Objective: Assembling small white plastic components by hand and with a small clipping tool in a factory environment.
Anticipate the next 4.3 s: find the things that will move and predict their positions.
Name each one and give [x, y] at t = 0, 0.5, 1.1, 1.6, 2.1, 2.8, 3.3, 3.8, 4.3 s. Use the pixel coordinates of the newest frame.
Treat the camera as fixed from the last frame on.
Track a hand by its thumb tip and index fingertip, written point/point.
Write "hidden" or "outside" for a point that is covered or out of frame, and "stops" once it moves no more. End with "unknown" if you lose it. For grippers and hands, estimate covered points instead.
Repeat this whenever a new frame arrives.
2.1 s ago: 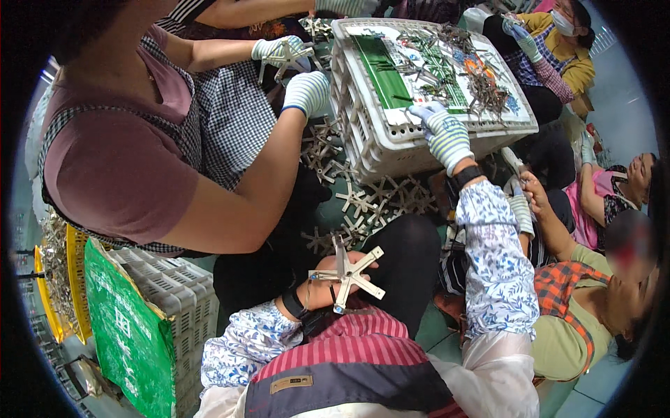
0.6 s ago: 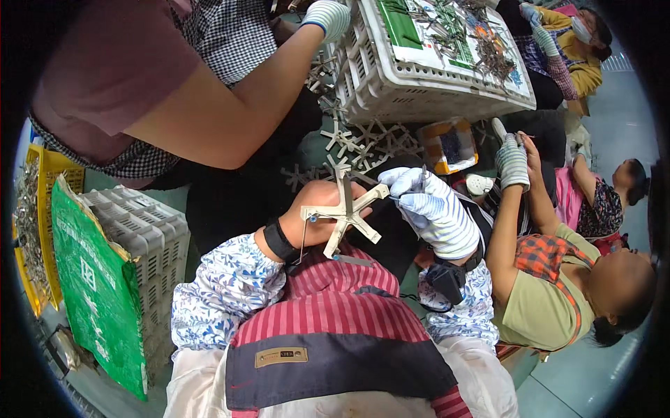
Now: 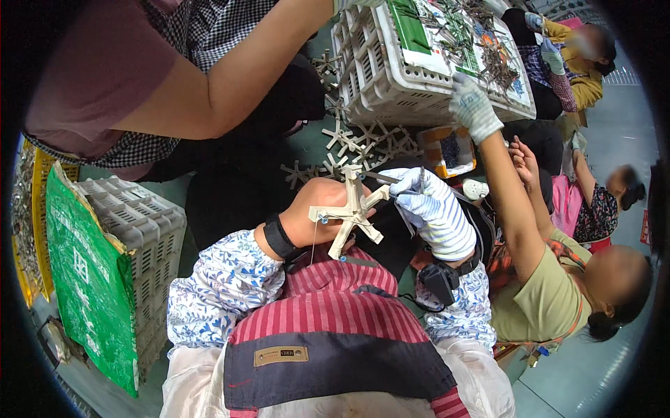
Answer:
white plastic five-arm hub with metal strips: [354, 212] [356, 219] [359, 248] [356, 251] [349, 257] [345, 262] [346, 261] [344, 260] [345, 251]
small metal clipping tool: [422, 181] hidden hidden hidden [407, 203] [404, 219] [401, 231] [393, 231] [388, 217]
thin metal strip: [381, 177] [379, 182] [385, 196] [391, 208] [392, 213] [395, 241] [394, 242] [390, 239] hidden
left hand: [365, 219]/[362, 209] [367, 232]/[376, 203] [376, 219]/[375, 212] [374, 222]/[383, 200] [373, 233]/[385, 219] [374, 235]/[379, 223] [374, 235]/[380, 225] [372, 233]/[379, 224] [371, 228]/[382, 214]
right hand: [401, 196]/[395, 189] [401, 193]/[395, 171] [391, 220]/[387, 195] [391, 218]/[390, 181] [386, 226]/[386, 187] [413, 223]/[400, 201] [421, 243]/[412, 215] [419, 242]/[411, 215] [409, 236]/[409, 216]

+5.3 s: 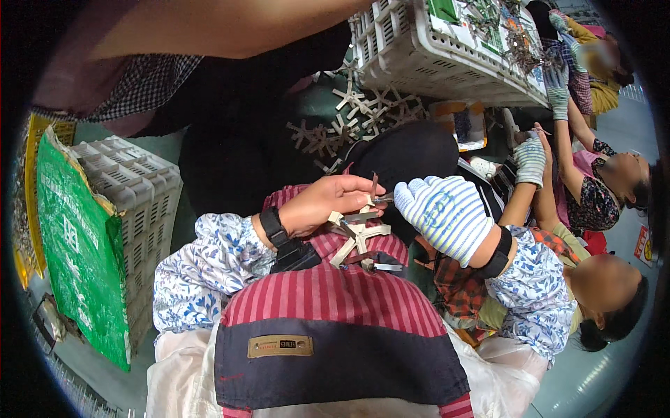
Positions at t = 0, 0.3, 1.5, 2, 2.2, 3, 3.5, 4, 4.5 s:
white plastic five-arm hub with metal strips: [358, 234] [355, 240] [352, 204] [340, 187] [341, 185] [342, 179] [345, 202] stops
small metal clipping tool: [388, 198] [383, 206] [387, 171] hidden hidden hidden [410, 163] [398, 159] [393, 162]
thin metal strip: hidden hidden hidden hidden hidden hidden [404, 210] [399, 210] [391, 204]
left hand: [369, 197]/[381, 194] [368, 200]/[380, 201] [357, 168]/[364, 165] [338, 145]/[346, 148] [336, 144]/[344, 145] [331, 134]/[340, 133] [340, 155]/[352, 149] [341, 158]/[351, 149] [340, 162]/[352, 154]
right hand: [412, 205]/[413, 199] [407, 210]/[407, 202] [402, 179]/[405, 165] [464, 40]/[451, 24] [449, 29]/[444, 26] [434, 133]/[430, 122] [396, 186]/[385, 158] [387, 183]/[377, 162] [385, 182]/[377, 168]

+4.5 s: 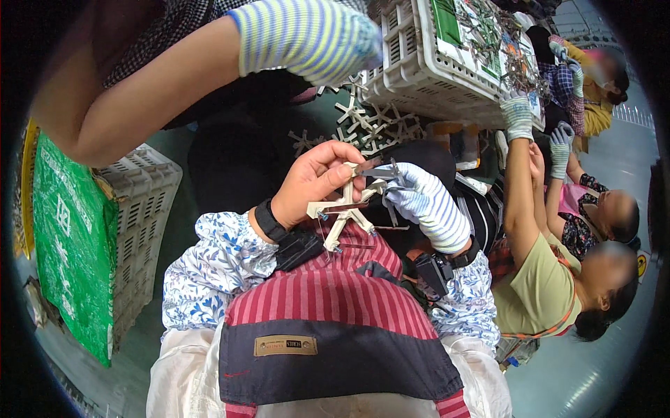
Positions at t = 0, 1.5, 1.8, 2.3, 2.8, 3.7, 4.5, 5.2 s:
white plastic five-arm hub with metal strips: [348, 210] [342, 242] [342, 239] [342, 241] [341, 244] [336, 242] stops
small metal clipping tool: [396, 172] [386, 192] [386, 202] [386, 219] [382, 220] [371, 218] [366, 218] [363, 221]
thin metal strip: [392, 212] [382, 207] [381, 197] [379, 198] [377, 202] hidden hidden hidden
left hand: [349, 168]/[359, 162] [369, 217]/[371, 211] [366, 216]/[368, 208] [365, 218]/[368, 208] [364, 220]/[370, 210] [365, 209]/[364, 210] [358, 208]/[370, 203] [355, 221]/[368, 203]
right hand: [388, 190]/[380, 178] [378, 215]/[377, 194] [395, 206]/[387, 187] [412, 229]/[402, 203] [408, 230]/[402, 205] [395, 222]/[393, 216] [385, 220]/[388, 214] [374, 220]/[382, 226]

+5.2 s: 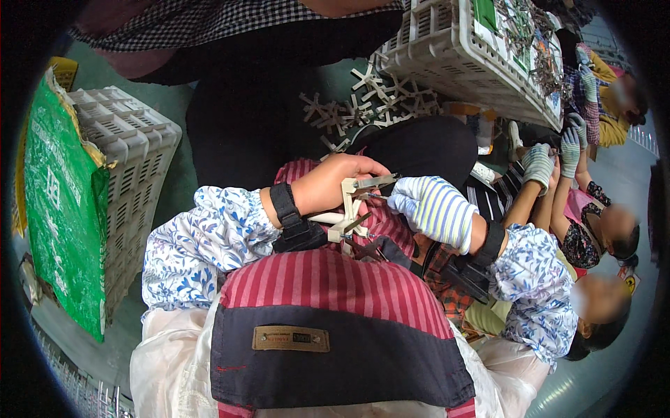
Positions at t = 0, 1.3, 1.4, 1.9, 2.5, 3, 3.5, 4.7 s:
white plastic five-arm hub with metal strips: [349, 219] [347, 206] [350, 190] [423, 120] [514, 119] [566, 50] [539, 28] hidden
small metal clipping tool: [381, 198] [398, 184] [426, 159] hidden hidden hidden hidden hidden
left hand: [372, 197]/[388, 179] [373, 158]/[381, 150] [374, 137]/[379, 134] [421, 57]/[421, 57] [397, 78]/[403, 76] [392, 103]/[398, 105] [388, 88]/[395, 92] [383, 126]/[389, 130]
right hand: [394, 199]/[400, 205] [412, 194]/[415, 183] [433, 181]/[432, 167] [398, 153]/[404, 124] [491, 117]/[485, 102] [553, 51]/[551, 52] [527, 37]/[528, 38] [431, 97]/[428, 96]

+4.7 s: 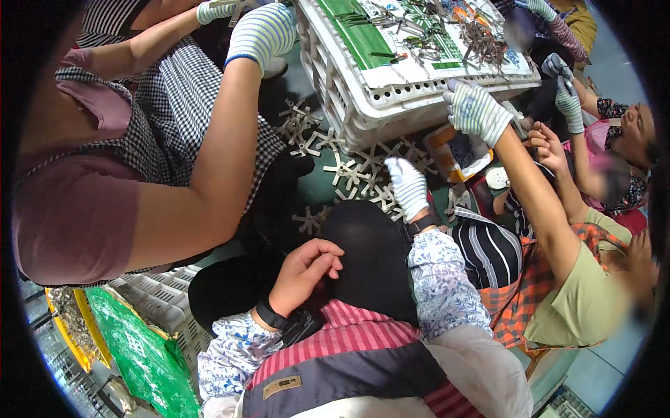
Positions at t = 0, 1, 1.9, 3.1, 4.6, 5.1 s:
bare white plastic five-arm hub: hidden [378, 167] [331, 227] [332, 220] [340, 240] [342, 244]
left hand: [331, 256]/[340, 255] [330, 246]/[338, 243] [359, 244]/[355, 205] [351, 240]/[337, 184] [336, 240]/[376, 245] [338, 245]/[375, 250]
right hand: [390, 164]/[391, 161] [387, 169]/[390, 166] [391, 186]/[386, 177] [432, 108]/[429, 100] [399, 244]/[400, 204] [396, 240]/[395, 188]

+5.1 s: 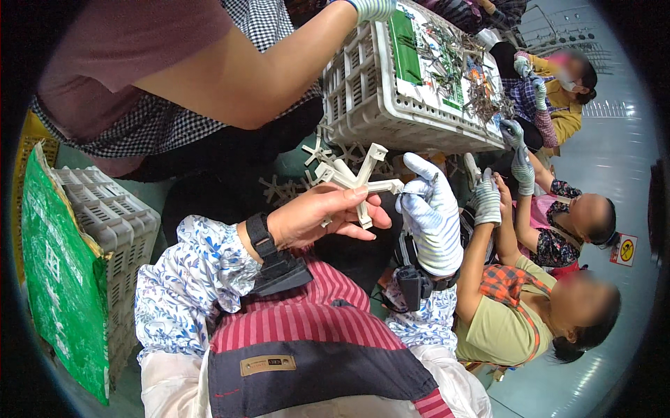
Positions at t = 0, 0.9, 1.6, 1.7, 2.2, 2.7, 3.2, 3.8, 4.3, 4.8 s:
bare white plastic five-arm hub: [359, 188] [349, 213] [322, 269] [323, 267] [317, 259] [317, 255] [308, 243] [307, 242] [309, 234] [318, 214]
small metal clipping tool: hidden [407, 194] [371, 252] [371, 251] [355, 268] [342, 283] [340, 278] [337, 273] [354, 245] hidden
left hand: [362, 185]/[382, 203] [355, 222]/[373, 217] [324, 273]/[330, 283] [325, 270]/[332, 285] [318, 260]/[324, 279] [317, 254]/[320, 274] [306, 242]/[309, 262] [306, 242]/[313, 260] [326, 246]/[325, 261] [340, 242]/[335, 236]
right hand: [408, 196]/[411, 162] [394, 211]/[381, 193] [359, 259]/[350, 259] [362, 259]/[352, 256] [360, 280]/[356, 257] [349, 285]/[343, 272] [342, 279]/[339, 274] [352, 280]/[347, 275] [370, 269]/[366, 260] [347, 248]/[344, 234]

